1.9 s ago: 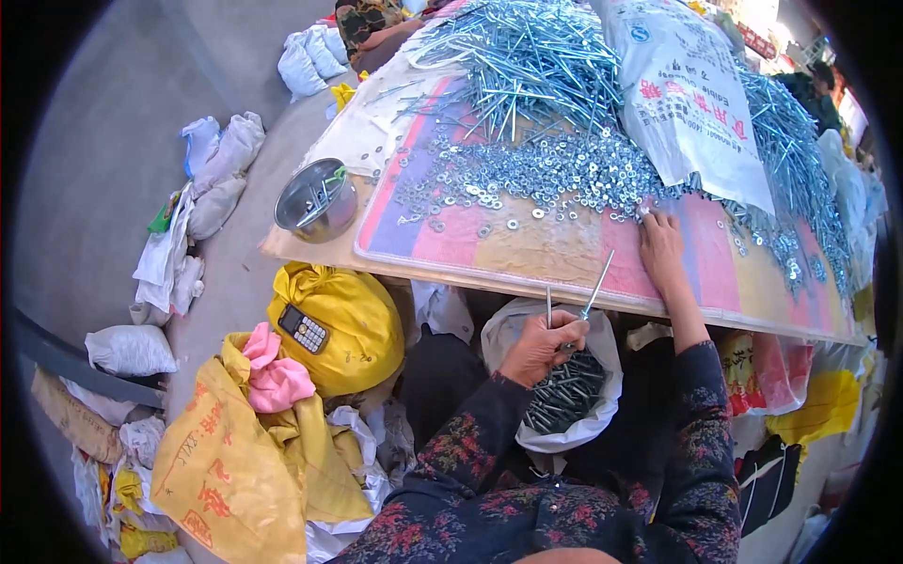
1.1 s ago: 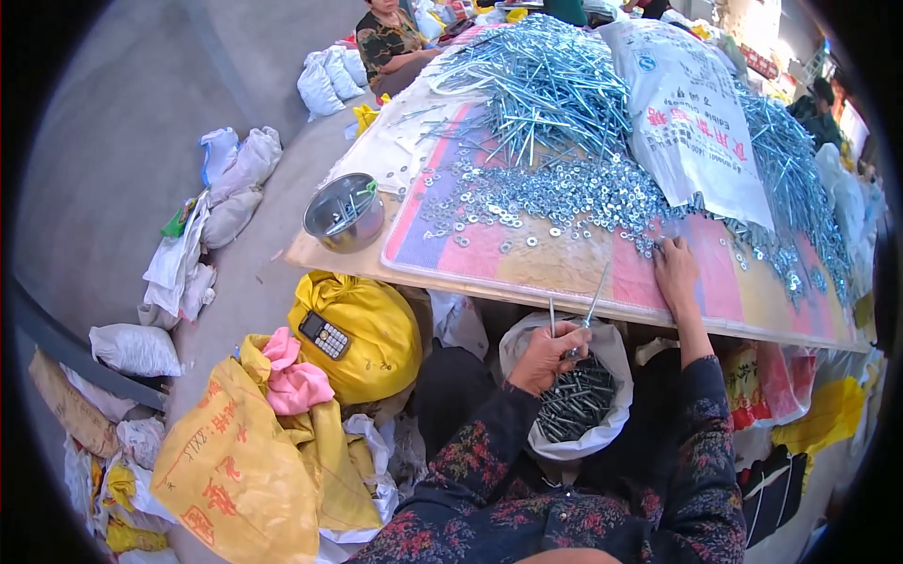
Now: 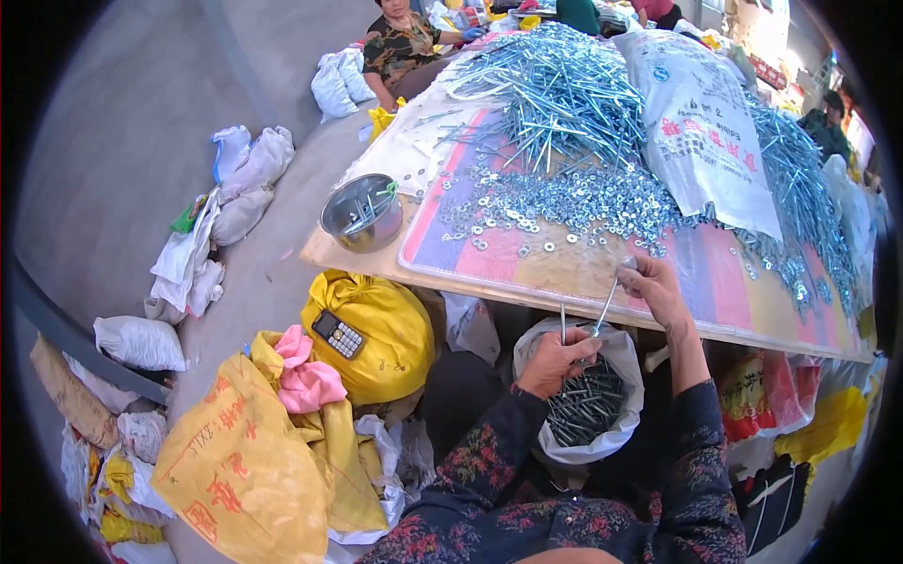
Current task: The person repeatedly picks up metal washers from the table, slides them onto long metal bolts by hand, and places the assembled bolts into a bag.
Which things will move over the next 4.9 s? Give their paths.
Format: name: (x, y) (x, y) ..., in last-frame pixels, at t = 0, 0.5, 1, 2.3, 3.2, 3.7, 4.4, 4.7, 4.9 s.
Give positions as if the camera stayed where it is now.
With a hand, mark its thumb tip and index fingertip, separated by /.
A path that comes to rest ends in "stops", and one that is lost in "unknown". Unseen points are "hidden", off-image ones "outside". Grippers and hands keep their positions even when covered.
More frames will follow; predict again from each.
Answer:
long metal bolt: (604, 310) (586, 303) (611, 306) (536, 278) (581, 340) hidden hidden hidden hidden
long metal bolt: (563, 327) (569, 334) (575, 342) (507, 305) (577, 319) (609, 325) (575, 310) (616, 329) (588, 325)
left hand: (597, 342)/(596, 345) (582, 330)/(583, 336) (603, 341)/(603, 344) (548, 317)/(548, 322) (590, 363)/(589, 334) (589, 351)/(591, 361) (576, 342)/(587, 347) (606, 350)/(619, 347) (587, 333)/(598, 337)
right hand: (621, 269)/(622, 279) (628, 296)/(627, 298) (630, 317)/(620, 302) (490, 381)/(494, 362) (584, 334)/(584, 338) (690, 226)/(695, 226) (774, 244)/(775, 244) (791, 351)/(783, 348) (672, 268)/(663, 259)

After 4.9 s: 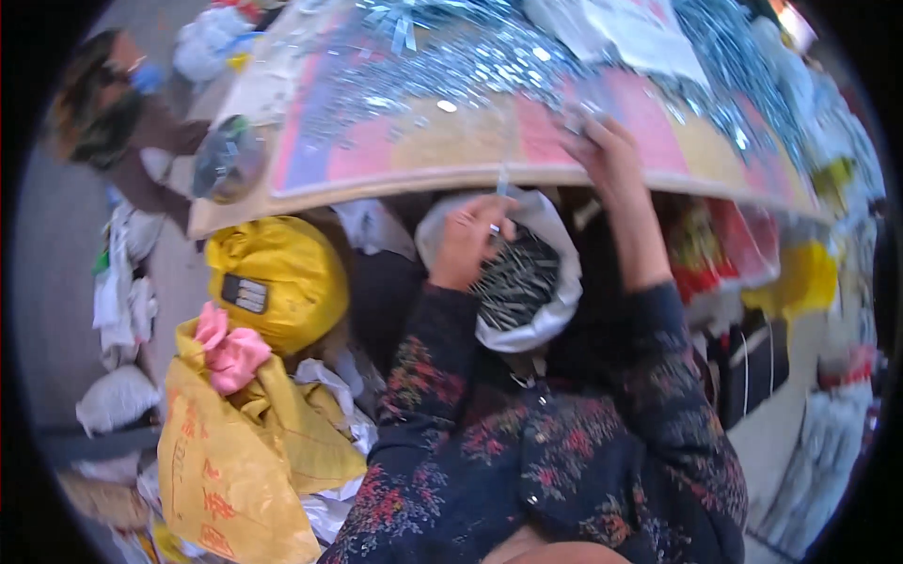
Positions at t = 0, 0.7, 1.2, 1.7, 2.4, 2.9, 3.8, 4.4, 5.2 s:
long metal bolt: (501, 197) (498, 179) (433, 184) (452, 182) (480, 193) (484, 174) (510, 203) (512, 189) (514, 179)
metal expansion sleeve: (578, 121) (496, 175) hidden hidden hidden hidden hidden hidden hidden
metal washer: hidden hidden (433, 124) (452, 131) (482, 143) hidden hidden hidden hidden
left hand: (502, 207)/(517, 210) (492, 206)/(505, 221) (440, 205)/(453, 198) (468, 203)/(475, 198) (480, 202)/(490, 205) (487, 196)/(493, 195) (514, 246)/(516, 228) (519, 209)/(518, 215) (505, 225)/(512, 217)
right hand: (590, 122)/(578, 114) (507, 161)/(495, 162) (443, 126)/(445, 125) (447, 112)/(456, 109) (485, 157)/(486, 155) (494, 110)/(495, 106) (531, 146)/(536, 140) (564, 122)/(576, 103) (510, 175)/(523, 172)

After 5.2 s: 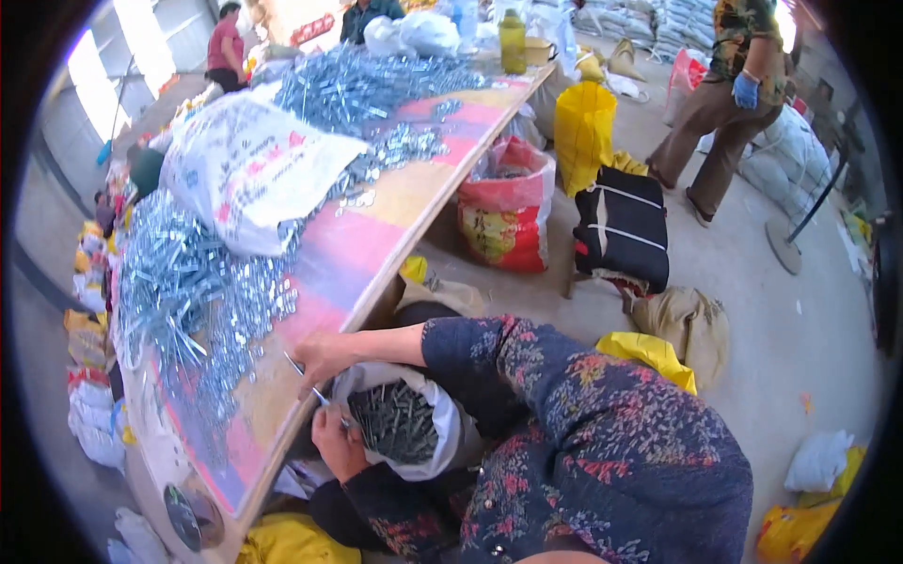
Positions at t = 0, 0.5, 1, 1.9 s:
long metal bolt: (310, 385) (286, 404) (291, 412) hidden
left hand: (339, 413)/(337, 404) (315, 409)/(320, 410) (316, 419)/(319, 414) (342, 484)/(339, 477)
right hand: (304, 388)/(311, 373) (340, 499)/(322, 491) (291, 421)/(287, 410) (367, 386)/(370, 385)

